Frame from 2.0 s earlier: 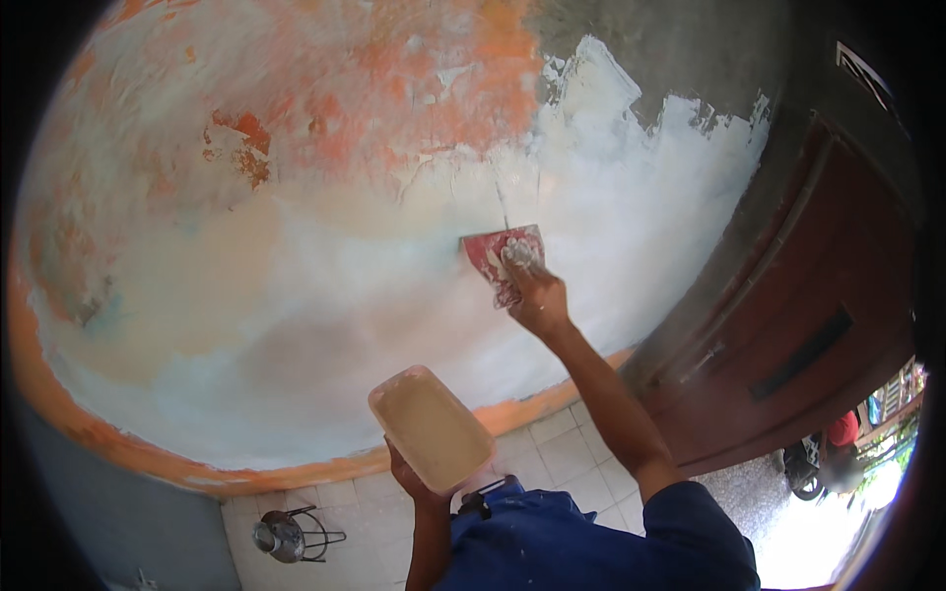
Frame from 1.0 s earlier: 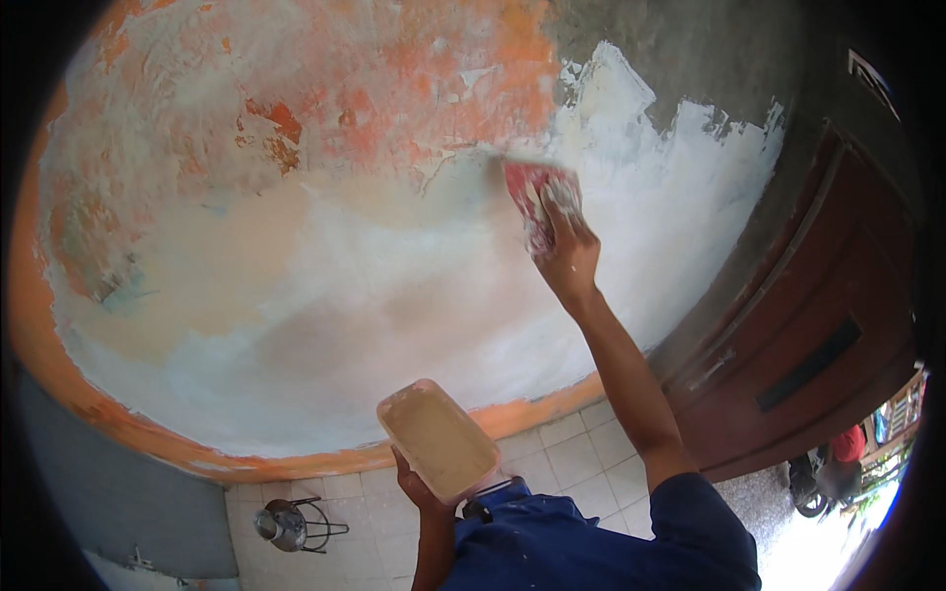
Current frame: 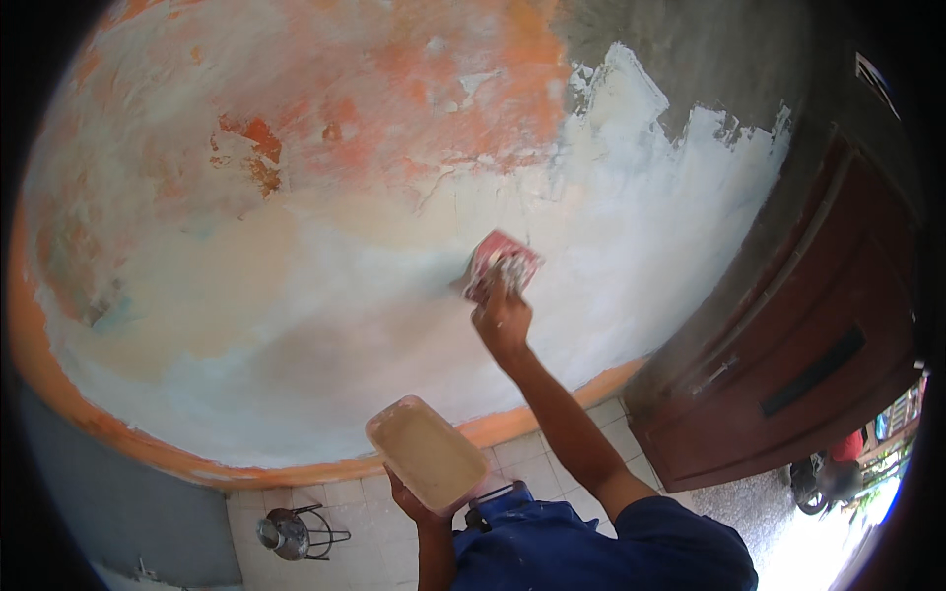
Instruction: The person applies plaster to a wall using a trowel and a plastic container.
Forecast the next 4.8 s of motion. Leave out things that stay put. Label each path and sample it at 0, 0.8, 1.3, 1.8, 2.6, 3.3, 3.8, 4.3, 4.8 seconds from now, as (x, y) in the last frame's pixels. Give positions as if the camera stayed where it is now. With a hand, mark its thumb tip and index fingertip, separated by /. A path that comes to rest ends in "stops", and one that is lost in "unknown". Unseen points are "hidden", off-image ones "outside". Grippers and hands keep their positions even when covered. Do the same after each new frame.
red plastic plaster trowel: (501, 264) (505, 307) (512, 205) (516, 263) (548, 222) (556, 223) (515, 317) (508, 97) (617, 106)
rectangular plastic container of plaster: (427, 455) (420, 466) (423, 467) (422, 467) (415, 473) (425, 466) (417, 471) (419, 463) (426, 447)
left hand: (393, 460)/(416, 437) (412, 480)/(405, 454) (415, 476)/(409, 450) (406, 476)/(407, 452) (396, 487)/(405, 454) (410, 473)/(412, 450) (389, 476)/(406, 451) (388, 469)/(415, 443) (392, 453)/(419, 428)
right hand: (489, 301)/(498, 263) (500, 332)/(504, 303) (509, 241)/(515, 211) (509, 296)/(520, 259) (537, 262)/(541, 222) (542, 261)/(551, 221) (517, 336)/(511, 306) (533, 130)/(515, 79) (640, 150)/(616, 89)

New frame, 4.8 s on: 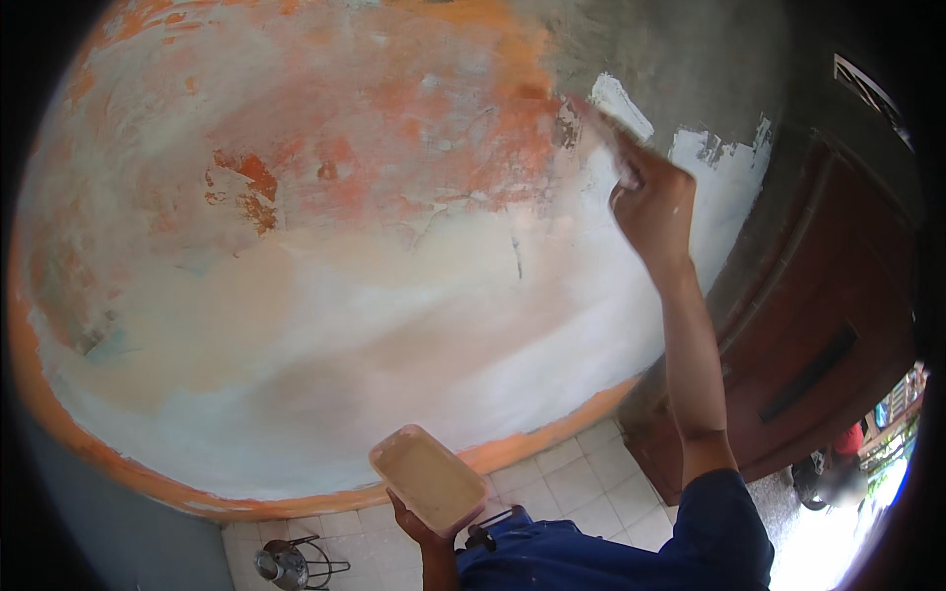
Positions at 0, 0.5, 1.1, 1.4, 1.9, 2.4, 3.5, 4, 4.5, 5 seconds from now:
red plastic plaster trowel: (609, 137) (565, 198) (586, 272) (580, 192) (580, 120) (564, 290) (555, 216) (568, 287) (547, 272) (528, 260)
rectangular plastic container of plaster: (427, 479) (429, 477) (443, 482) (441, 497) (449, 496) (450, 487) (446, 497) (450, 492) (441, 497) (443, 501)
left hand: (394, 486)/(419, 461) (393, 487)/(420, 461) (407, 488)/(432, 465) (415, 506)/(426, 479) (444, 515)/(436, 477) (441, 500)/(435, 467) (430, 508)/(427, 480) (436, 506)/(430, 474) (430, 516)/(425, 481) (420, 514)/(423, 484)
right hand: (632, 181)/(609, 121) (571, 234)/(570, 189) (596, 293)/(586, 262) (578, 227)/(578, 192) (590, 177)/(577, 136) (577, 304)/(564, 274) (562, 248)/(556, 210) (574, 311)/(561, 280) (554, 293)/(548, 263) (529, 292)/(522, 256)

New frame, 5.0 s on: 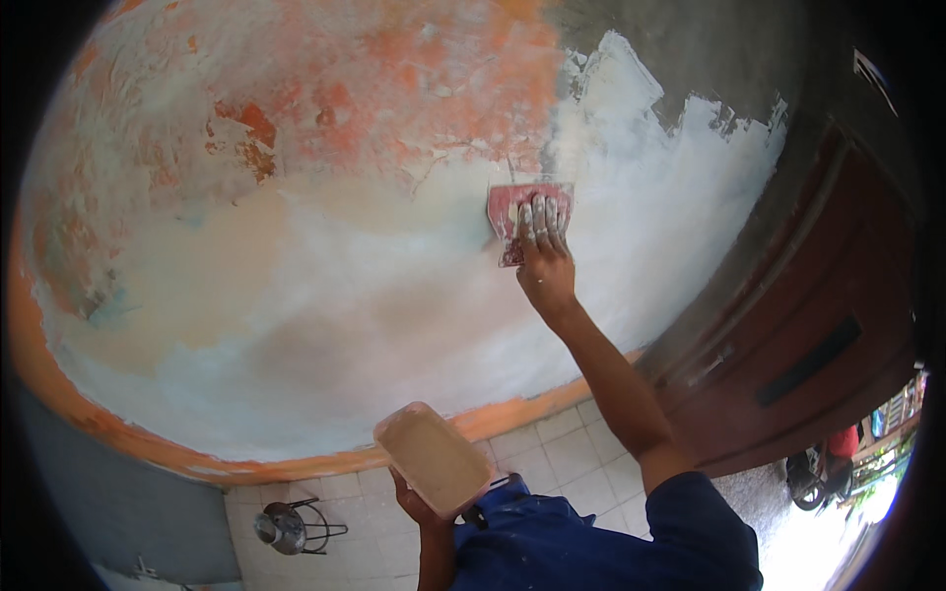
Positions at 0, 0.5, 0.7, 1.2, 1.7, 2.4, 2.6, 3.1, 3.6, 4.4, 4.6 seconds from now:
red plastic plaster trowel: (528, 216) (548, 248) (514, 197) (561, 221) (508, 280) (512, 280) (514, 308) (529, 187) (538, 190) (519, 178) (497, 251)
left hand: (408, 471)/(415, 441) (414, 471)/(421, 439) (420, 473)/(423, 440) (414, 475)/(415, 442) (413, 467)/(421, 437) (413, 479)/(414, 443) (413, 476)/(420, 442) (409, 468)/(416, 445) (395, 462)/(422, 439) (397, 455)/(422, 434) (400, 455)/(423, 428)
right hand: (528, 248)/(522, 211) (542, 278)/(546, 245) (513, 237)/(512, 200) (550, 257)/(557, 220) (515, 306)/(505, 270) (513, 302)/(507, 270) (521, 325)/(519, 295) (520, 217)/(527, 185) (541, 217)/(540, 182) (517, 212)/(514, 185) (501, 265)/(489, 243)

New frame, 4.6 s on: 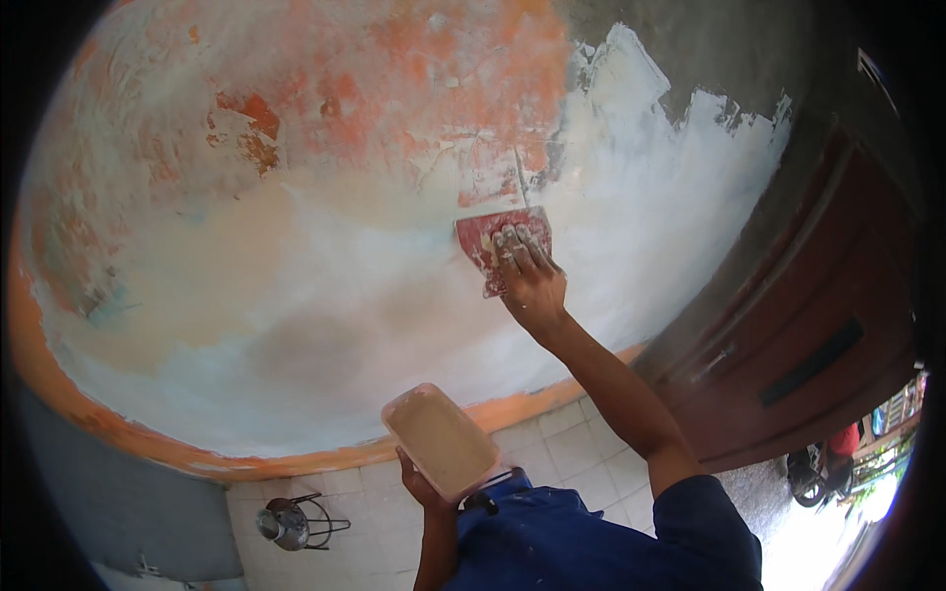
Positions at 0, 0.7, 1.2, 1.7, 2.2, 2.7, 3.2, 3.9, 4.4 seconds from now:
red plastic plaster trowel: (503, 244) (520, 243) (552, 211) (526, 296) (538, 269) (510, 177) (481, 227) (486, 230) (528, 219)
left hand: (405, 451)/(428, 423) (414, 454)/(414, 426) (426, 457)/(428, 426) (417, 464)/(421, 435) (419, 475)/(421, 438) (404, 457)/(429, 431) (390, 453)/(419, 425) (392, 454)/(424, 426) (399, 460)/(422, 435)
right hand: (506, 258)/(495, 236) (517, 281)/(514, 240) (544, 252)/(547, 209) (534, 310)/(533, 276) (545, 293)/(541, 262) (520, 208)/(521, 171) (486, 244)/(477, 218) (498, 249)/(480, 222) (530, 251)/(521, 217)

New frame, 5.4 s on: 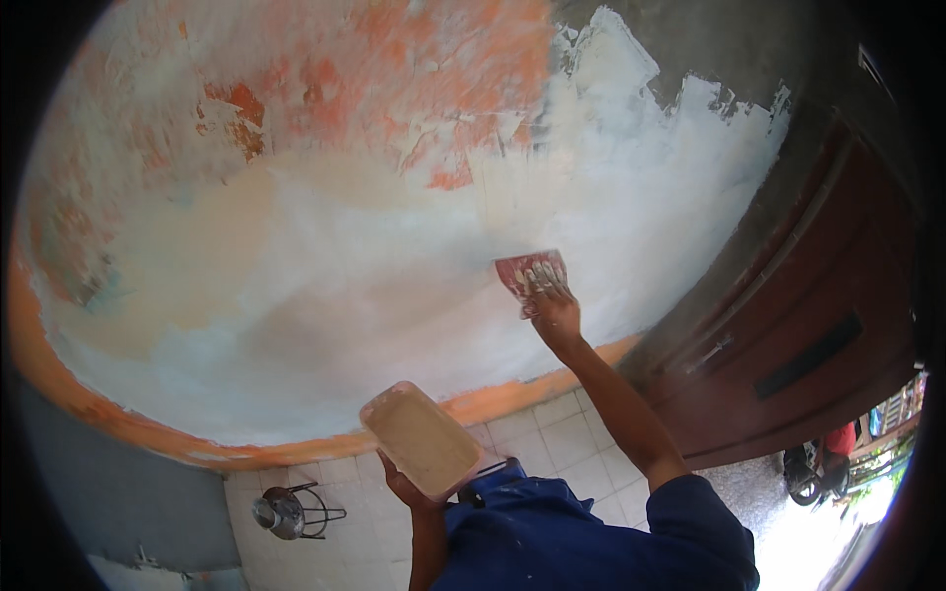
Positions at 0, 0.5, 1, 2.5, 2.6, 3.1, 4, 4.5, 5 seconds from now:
red plastic plaster trowel: (531, 276) (534, 212) (517, 133) (515, 194) (495, 250) (565, 185) (499, 297) (473, 213) (465, 201)
left hand: (404, 457)/(409, 420) (419, 465)/(411, 426) (412, 461)/(410, 430) (391, 440)/(415, 417) (391, 447)/(411, 419) (428, 464)/(414, 429) (396, 453)/(423, 428) (387, 457)/(416, 431) (379, 461)/(407, 435)
right hand: (532, 296)/(528, 270) (534, 241)/(531, 205) (522, 164)/(514, 137) (514, 243)/(506, 205) (500, 290)/(489, 257) (565, 229)/(563, 196) (507, 311)/(499, 288) (476, 256)/(467, 220) (461, 249)/(458, 204)

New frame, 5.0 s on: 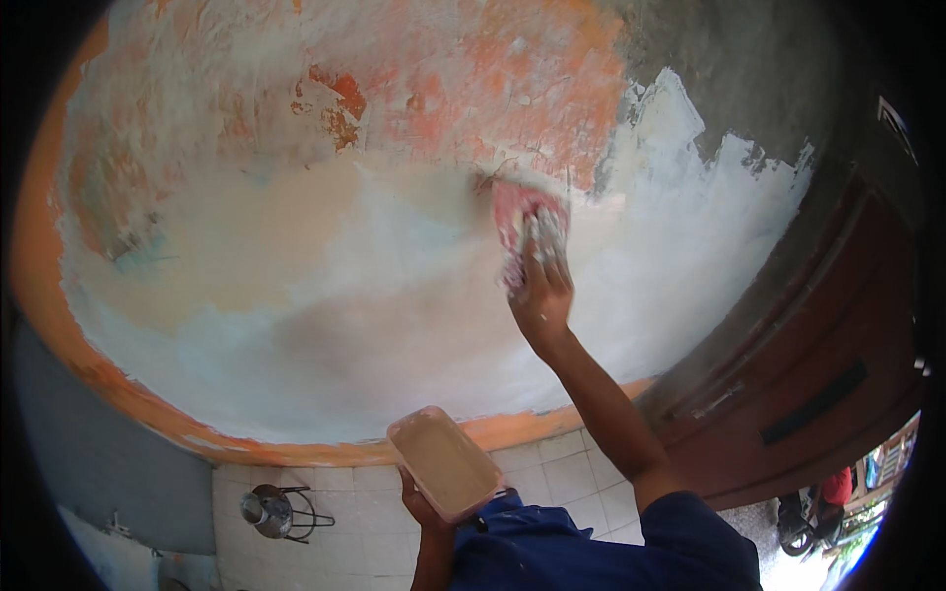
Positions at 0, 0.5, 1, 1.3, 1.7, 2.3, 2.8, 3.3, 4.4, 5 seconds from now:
red plastic plaster trowel: (528, 225) (480, 315) (486, 271) (494, 282) (462, 303) (520, 271) (523, 184) (491, 258) (443, 296) (502, 451)
rectangular plastic container of plaster: (445, 464) (430, 461) (416, 459) (410, 462) (411, 455) (395, 462) (399, 459) (398, 457) (398, 460) (451, 477)
left hand: (399, 467)/(431, 444) (406, 472)/(412, 444) (399, 472)/(408, 439) (390, 475)/(398, 440) (382, 454)/(402, 436) (380, 474)/(386, 444) (383, 469)/(391, 439) (363, 460)/(388, 437) (356, 464)/(381, 441) (405, 464)/(431, 450)
right hand: (516, 270)/(523, 227) (491, 337)/(481, 307) (488, 306)/(481, 278) (494, 310)/(495, 278) (470, 339)/(458, 306) (518, 306)/(512, 273) (527, 239)/(525, 196) (489, 286)/(492, 252) (461, 325)/(445, 291) (524, 455)/(508, 429)

